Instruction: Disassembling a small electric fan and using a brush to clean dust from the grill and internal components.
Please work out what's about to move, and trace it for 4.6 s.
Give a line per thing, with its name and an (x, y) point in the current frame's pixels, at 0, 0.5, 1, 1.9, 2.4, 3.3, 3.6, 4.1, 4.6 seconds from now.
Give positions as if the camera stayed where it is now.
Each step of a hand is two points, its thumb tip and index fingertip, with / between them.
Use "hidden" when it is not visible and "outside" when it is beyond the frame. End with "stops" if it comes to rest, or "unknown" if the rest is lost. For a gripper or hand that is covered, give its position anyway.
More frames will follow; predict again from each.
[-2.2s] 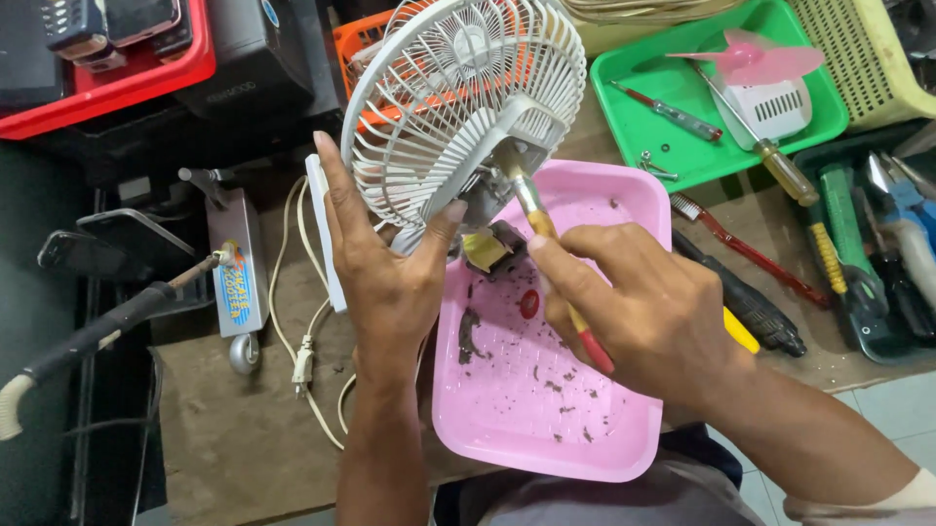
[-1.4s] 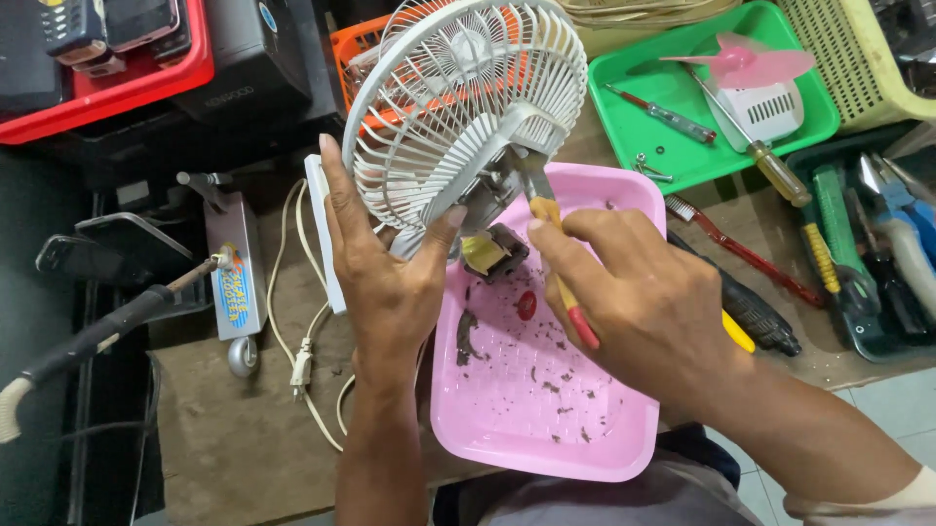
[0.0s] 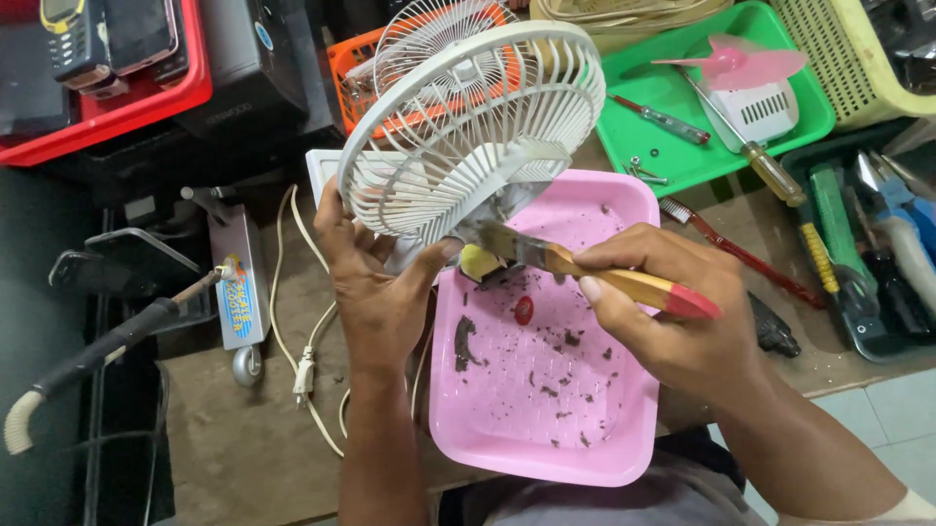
small white electric fan: (461, 158) (465, 155) (463, 158) (472, 147) (471, 149) (475, 181) (463, 190) stops
wooden paintbrush with red tip: (592, 270) (547, 292) (571, 305) (609, 246) (584, 257) (590, 278) (575, 272) (565, 276) (568, 249)
left hand: (457, 242)/(345, 175) (459, 241)/(347, 176) (460, 240)/(345, 171) (454, 232)/(339, 160) (458, 234)/(339, 162) (434, 191)/(417, 194) (397, 188)/(391, 196) (379, 182)/(386, 190) (372, 174)/(382, 181)
right hand: (587, 284)/(580, 264) (540, 310)/(534, 283) (567, 307)/(564, 298) (631, 265)/(619, 242) (604, 279)/(595, 253) (584, 292)/(585, 272) (577, 289)/(575, 269) (579, 294)/(574, 282) (567, 271)/(567, 239)

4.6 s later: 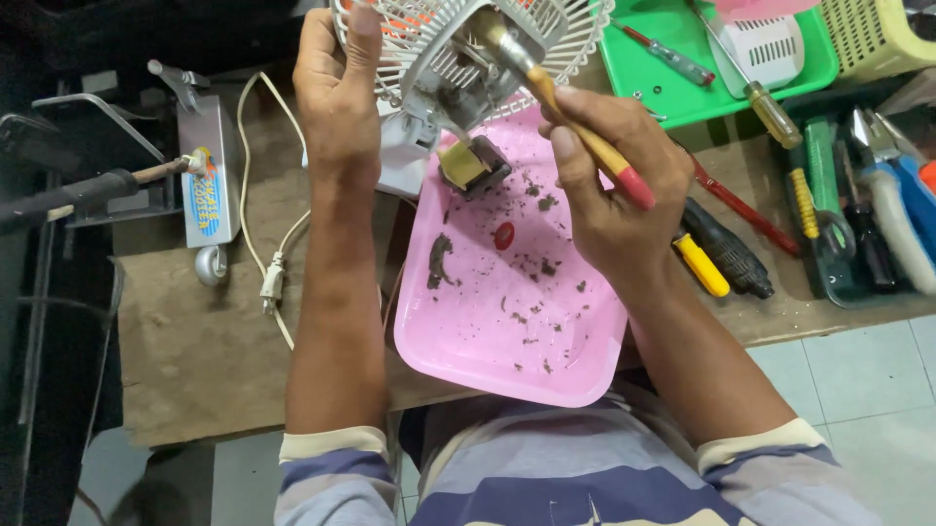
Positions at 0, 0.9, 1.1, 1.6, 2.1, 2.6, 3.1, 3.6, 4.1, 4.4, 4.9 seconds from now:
small white electric fan: (450, 56) (472, 49) (467, 48) (453, 51) (446, 43) (424, 41) (424, 37) (426, 31) (416, 39) stops
wooden paintbrush with red tip: (562, 108) (563, 92) (562, 82) (579, 89) (573, 50) (564, 47) (602, 56) (585, 76) (508, 149) (508, 141) (496, 139)
left hand: (358, 13)/(368, 39) (363, 12)/(375, 41) (363, 15)/(375, 35) (362, 19)/(365, 52) (364, 24)/(366, 54) (357, 35)/(357, 61) (357, 40)/(358, 64) (358, 37)/(356, 65) (348, 29)/(351, 61) stops
right hand: (558, 134)/(562, 97) (545, 98)/(542, 70) (547, 91)/(538, 71) (566, 83)/(552, 77) (538, 43)/(569, 65) (530, 46)/(555, 56) (587, 43)/(590, 62) (562, 80)/(572, 71) (518, 165)/(484, 148) (532, 177)/(490, 150) (508, 176)/(480, 142)

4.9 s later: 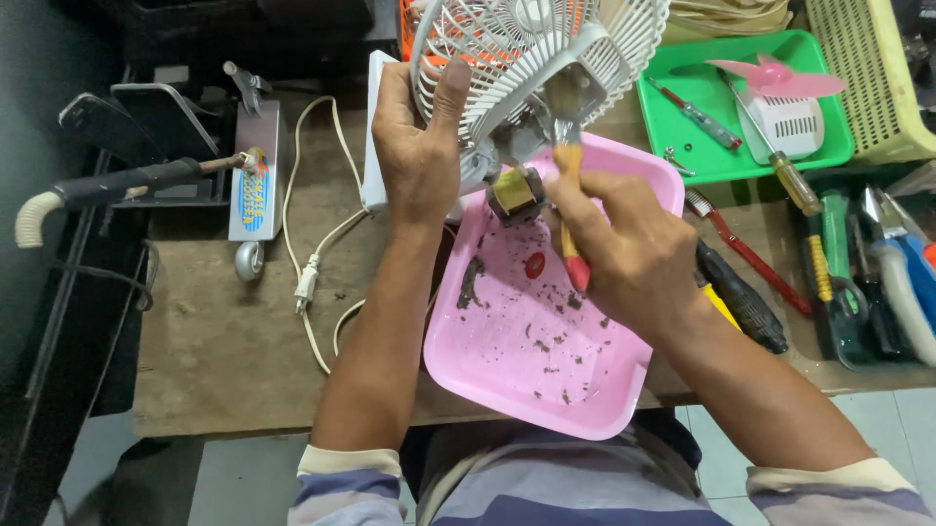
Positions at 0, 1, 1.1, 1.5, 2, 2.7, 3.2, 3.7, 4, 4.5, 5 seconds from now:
small white electric fan: (512, 82) (510, 84) (513, 80) (515, 80) (541, 85) (548, 92) (545, 88) stops
wooden paintbrush with red tip: (569, 178) (592, 170) (595, 188) (637, 184) (671, 206) (584, 229) (600, 238) (666, 240) (602, 227) (620, 228) (645, 223)
left hand: (456, 68)/(445, 95) (455, 71)/(443, 93) (456, 69)/(450, 88) (459, 71)/(447, 96) (467, 76)/(457, 95) (472, 83)/(461, 95) (472, 84)/(459, 99) (473, 84)/(458, 105) (480, 85)/(458, 111) (484, 92)/(470, 102) (481, 93)/(464, 113)
right hand: (574, 212)/(555, 178) (579, 197)/(574, 171) (575, 215)/(580, 191) (628, 178)/(615, 171) (672, 210)/(672, 193) (572, 242)/(569, 219) (595, 235)/(591, 232) (662, 233)/(665, 233) (594, 222)/(596, 226) (610, 227)/(612, 225) (639, 217)/(644, 216)

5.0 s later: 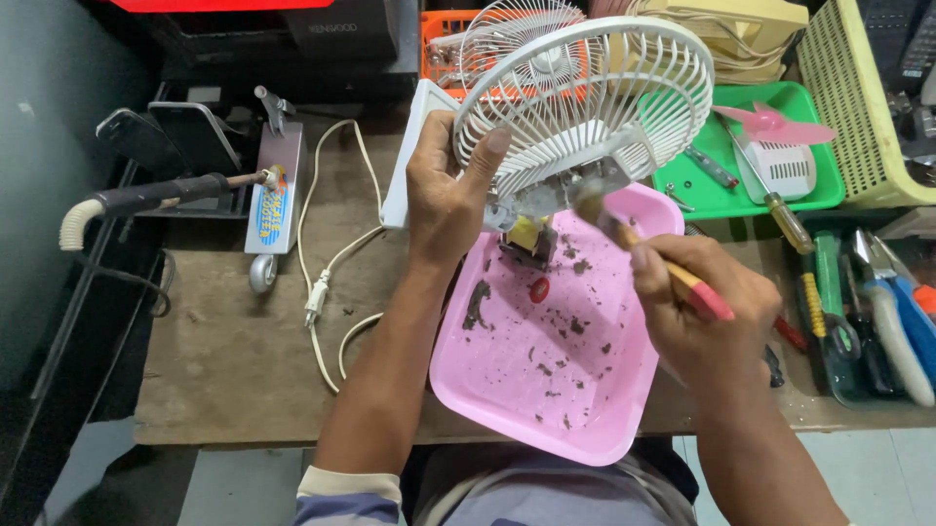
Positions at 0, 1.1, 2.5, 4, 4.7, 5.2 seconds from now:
wooden paintbrush with red tip: (646, 256) (680, 204) (631, 214) (600, 246) (626, 239) (599, 229)
right hand: (641, 250)/(645, 249) (678, 192)/(678, 198) (609, 223)/(615, 202) (582, 245)/(591, 239) (607, 237)/(609, 226) (585, 230)/(585, 224)

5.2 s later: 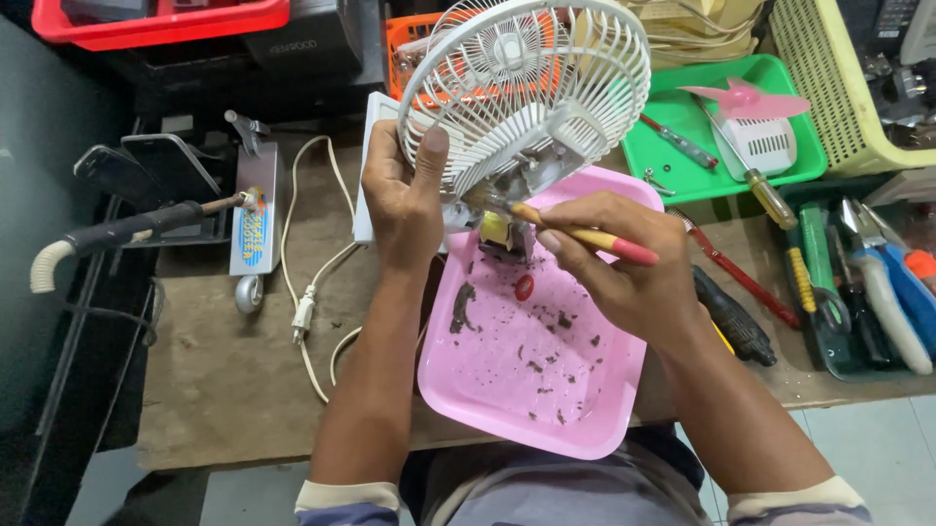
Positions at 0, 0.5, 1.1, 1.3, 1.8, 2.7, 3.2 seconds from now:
small white electric fan: (503, 123) (503, 118) (502, 121) (499, 119) (494, 126) (493, 133) (488, 134)
wooden paintbrush with red tip: (559, 225) (566, 224) (558, 221) (585, 216) (639, 227) (561, 271) (550, 285)
left hand: (435, 130)/(432, 144) (428, 127)/(428, 141) (430, 127)/(429, 140) (429, 128)/(425, 141) (441, 135)/(430, 154) (444, 148)/(427, 165) (447, 152)/(432, 160)
right hand: (544, 228)/(542, 221) (556, 228)/(552, 222) (549, 230)/(544, 221) (568, 226)/(573, 214) (619, 214)/(621, 223) (586, 225)/(589, 222) (523, 209)/(541, 205)

